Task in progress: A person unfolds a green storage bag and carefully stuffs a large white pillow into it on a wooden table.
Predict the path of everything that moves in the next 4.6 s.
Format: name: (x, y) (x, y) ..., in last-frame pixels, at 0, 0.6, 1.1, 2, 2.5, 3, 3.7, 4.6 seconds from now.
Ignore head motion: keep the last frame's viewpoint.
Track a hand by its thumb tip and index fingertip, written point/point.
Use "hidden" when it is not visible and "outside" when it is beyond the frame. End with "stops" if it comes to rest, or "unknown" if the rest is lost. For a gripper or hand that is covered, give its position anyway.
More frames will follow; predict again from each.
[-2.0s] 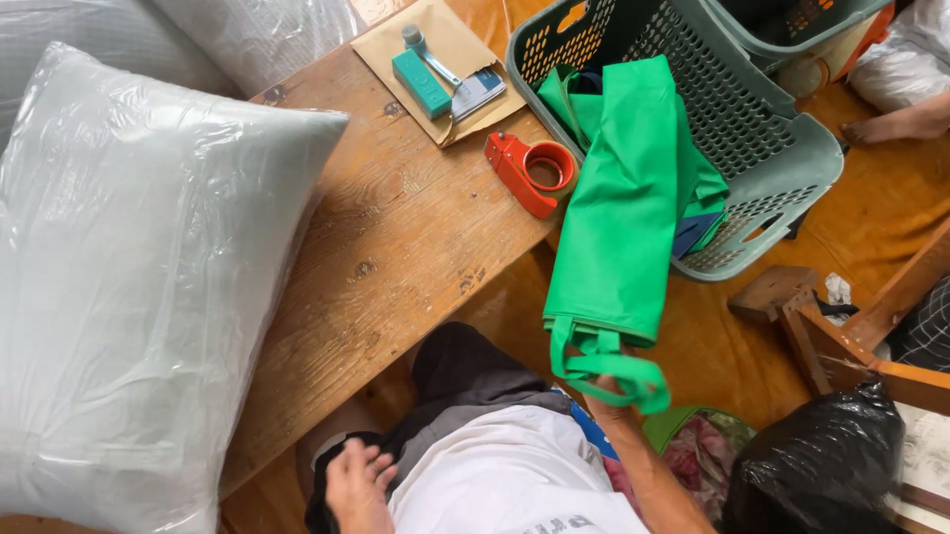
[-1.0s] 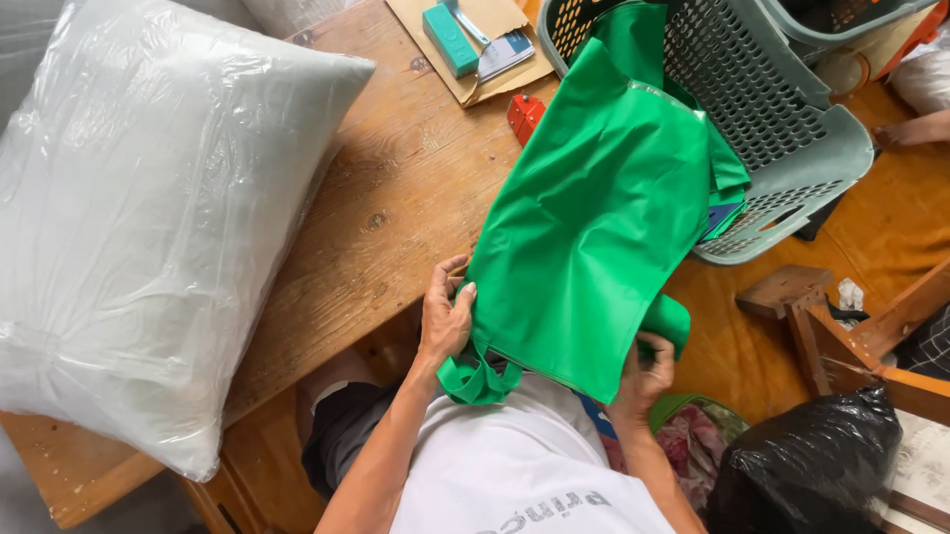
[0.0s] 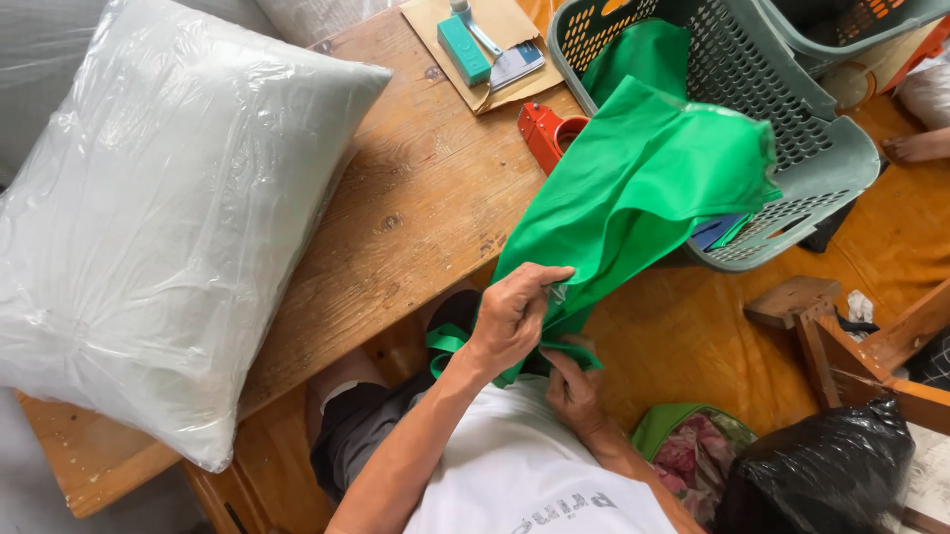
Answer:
green storage bag with clear window: (623, 200) (325, 275) (325, 277) (175, 269) (172, 226) (173, 222) (277, 287) (277, 277)
left hand: (538, 286)/(566, 273) (76, 417)/(93, 422) (126, 429)/(144, 441) outside outside/(1, 444) (123, 392)/(105, 389) (149, 473)/(38, 524) (309, 464)/(306, 437)
right hand: (556, 356)/(545, 345) (573, 308)/(577, 293) (564, 301)/(592, 278) (521, 137)/(540, 97) (358, 31)/(371, 26) (359, 74)/(369, 86) (478, 248)/(508, 210) (418, 337)/(399, 290)

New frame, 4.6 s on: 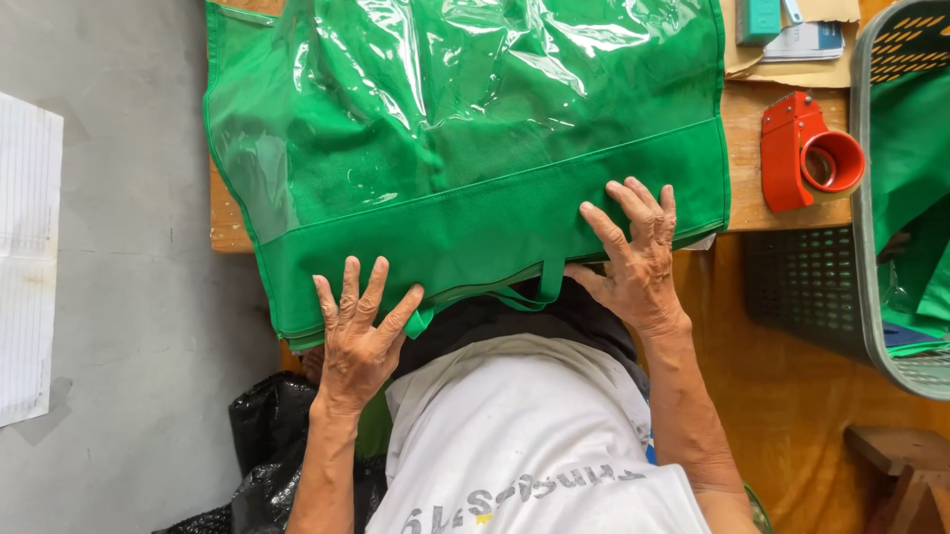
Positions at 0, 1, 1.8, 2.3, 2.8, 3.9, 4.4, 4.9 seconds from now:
green storage bag with clear window: (475, 133) (437, 54) outside outside outside hidden outside outside
large white plastic-wrapped pillow: (701, 242) (701, 242) (458, 186) (464, 174) (467, 216) (481, 175) (463, 177) (435, 169)
left hand: (408, 313)/(425, 289) (343, 94)/(327, 115) outside unknown
right hand: (558, 262)/(579, 207) (598, 61)/outside (527, 120)/(593, 92) (531, 215)/(574, 174) (544, 296)/(586, 267) (522, 199)/(544, 146) (554, 142)/(574, 114) (640, 3)/outside

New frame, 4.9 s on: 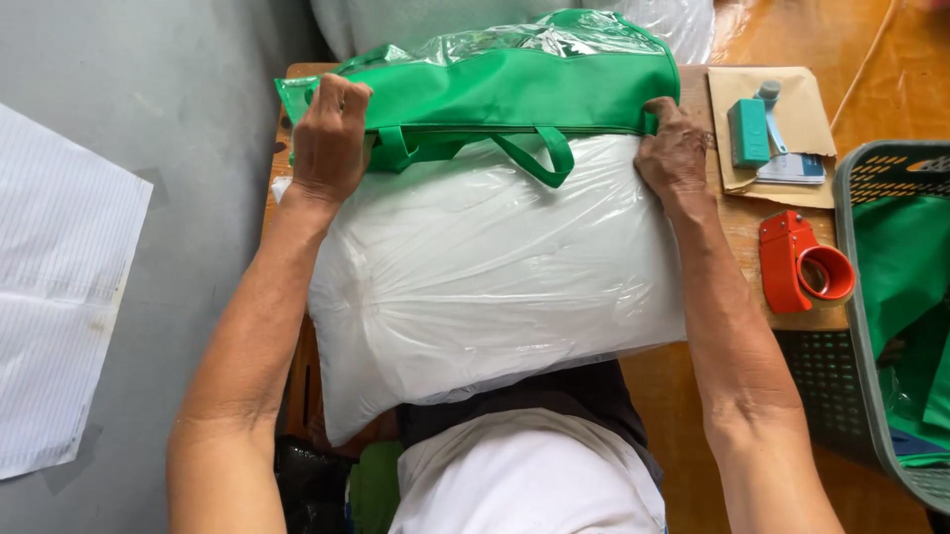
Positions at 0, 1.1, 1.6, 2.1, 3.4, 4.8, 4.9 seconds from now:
green storage bag with clear window: (490, 89) (461, 79) (458, 98) (471, 118) (469, 121) (443, 128) (451, 125)
large white plastic-wrapped pillow: (490, 267) (490, 267) (490, 267) (490, 267) (471, 286) (465, 296) (465, 296)
left hand: (328, 122)/(360, 99) (293, 163)/(271, 149) (267, 211)/(260, 209) (285, 232)/(267, 231) (252, 236)/(248, 221) (296, 292)/(265, 283) (300, 295)/(270, 291)
right hand: (654, 139)/(645, 105) (640, 109)/(632, 99) (654, 125)/(654, 117) (672, 159)/(675, 158) (655, 161)/(651, 134) (390, 229)/(391, 207) (467, 162)/(462, 151)

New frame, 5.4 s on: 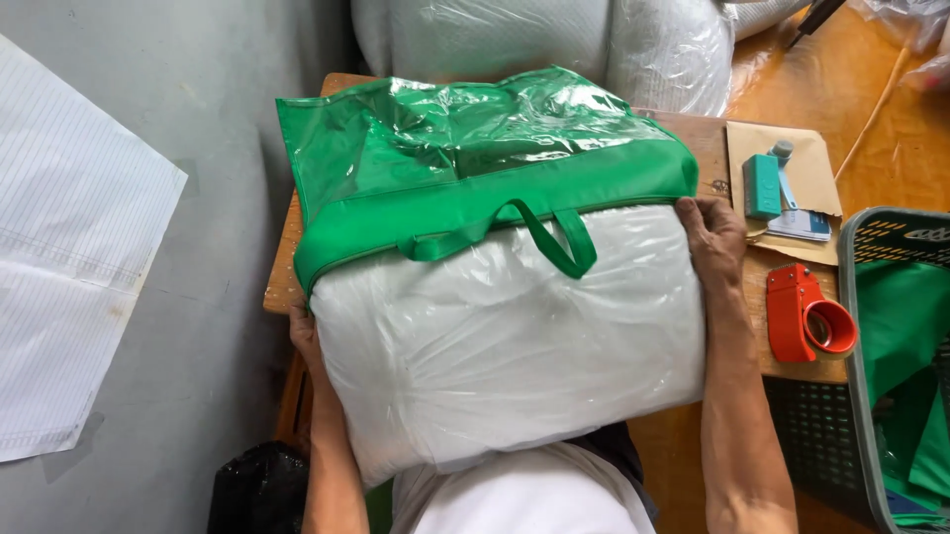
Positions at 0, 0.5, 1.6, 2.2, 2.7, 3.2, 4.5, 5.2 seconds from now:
green storage bag with clear window: (490, 163) (555, 198) (547, 233) (542, 242) (537, 247) (540, 231) (498, 179) (481, 180)
large white plastic-wrapped pillow: (505, 326) (550, 359) (546, 369) (542, 384) (547, 384) (547, 362) (542, 304) (521, 285)
left hand: (320, 303)/(324, 303) (345, 302)/(341, 288) (350, 319)/(338, 304) (354, 329)/(350, 348) (328, 347)/(343, 321) (335, 330)/(355, 305) (727, 228)/(699, 211) (704, 210)/(700, 223)
right hand: (683, 197)/(684, 201) (756, 301)/(749, 298) (734, 311)/(762, 303) (723, 343)/(715, 333) (738, 388)/(774, 366) (450, 439)/(453, 379) (570, 423)/(642, 353) (550, 376)/(563, 332)

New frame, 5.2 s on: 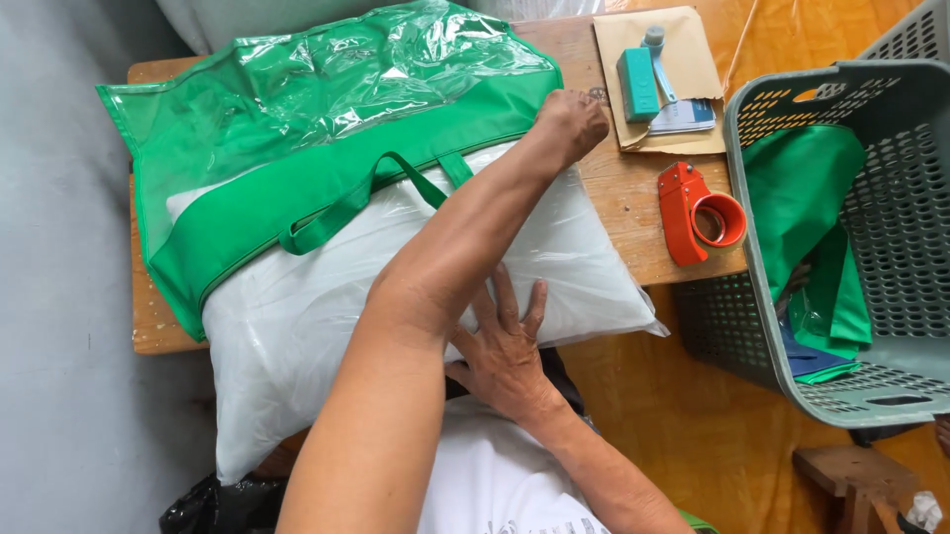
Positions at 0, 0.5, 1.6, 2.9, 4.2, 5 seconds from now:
green storage bag with clear window: (341, 148) (417, 91) (381, 92) (384, 81) (339, 99) (365, 89)
large white plastic-wrapped pillow: (393, 260) (388, 226) (406, 238) (404, 217) (362, 216) (381, 205)
left hand: (585, 123)/(588, 138) (612, 166)/(611, 181) (441, 137)/(430, 140) (210, 209)/(226, 226) (530, 297)/(509, 218) (540, 251)/(565, 190)
right hand: (436, 350)/(432, 305) (426, 323)/(428, 298) (392, 311)/(399, 225) (291, 293)/(222, 277) (601, 156)/(586, 156) (577, 178)/(569, 174)

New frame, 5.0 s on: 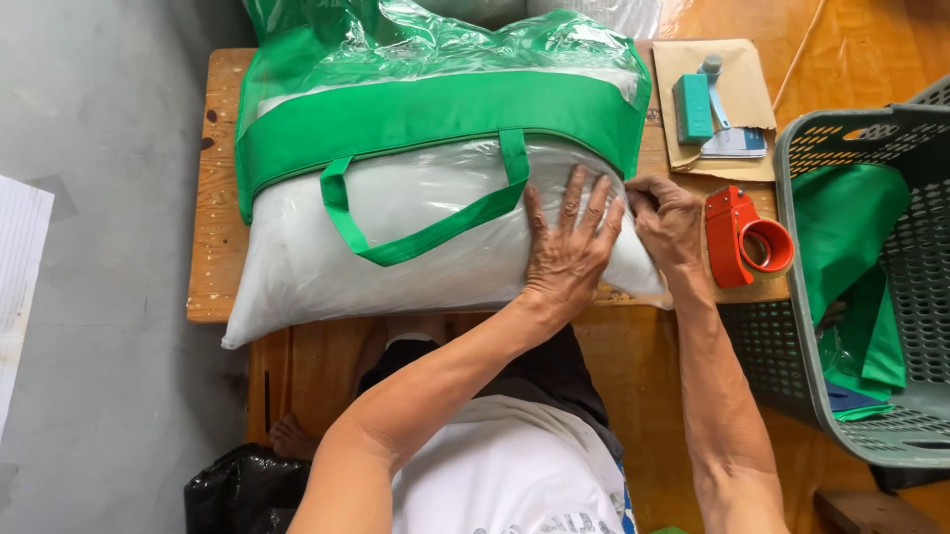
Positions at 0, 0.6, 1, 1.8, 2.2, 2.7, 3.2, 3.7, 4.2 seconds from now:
green storage bag with clear window: (442, 89) (444, 84) (438, 88) (424, 89) (430, 94) (413, 95) (381, 107) (380, 110) (406, 104)
large white plastic-wrapped pillow: (438, 200) (441, 198) (429, 197) (432, 199) (443, 205) (442, 192) (414, 206) (406, 205) (403, 191)
left hand: (585, 258)/(619, 200) (589, 290)/(626, 210) (607, 252)/(613, 206) (194, 164)/(203, 160) (250, 211)/(261, 221) (256, 248)/(265, 265) (193, 235)/(143, 225) (550, 253)/(578, 223) (532, 250)/(555, 196)
right hand: (626, 192)/(619, 188) (606, 182)/(609, 162) (571, 171)/(566, 173) (529, 202)/(543, 185) (347, 331)/(264, 289) (333, 280)/(279, 222) (610, 154)/(608, 136) (583, 183)/(579, 172) (609, 232)/(595, 227)

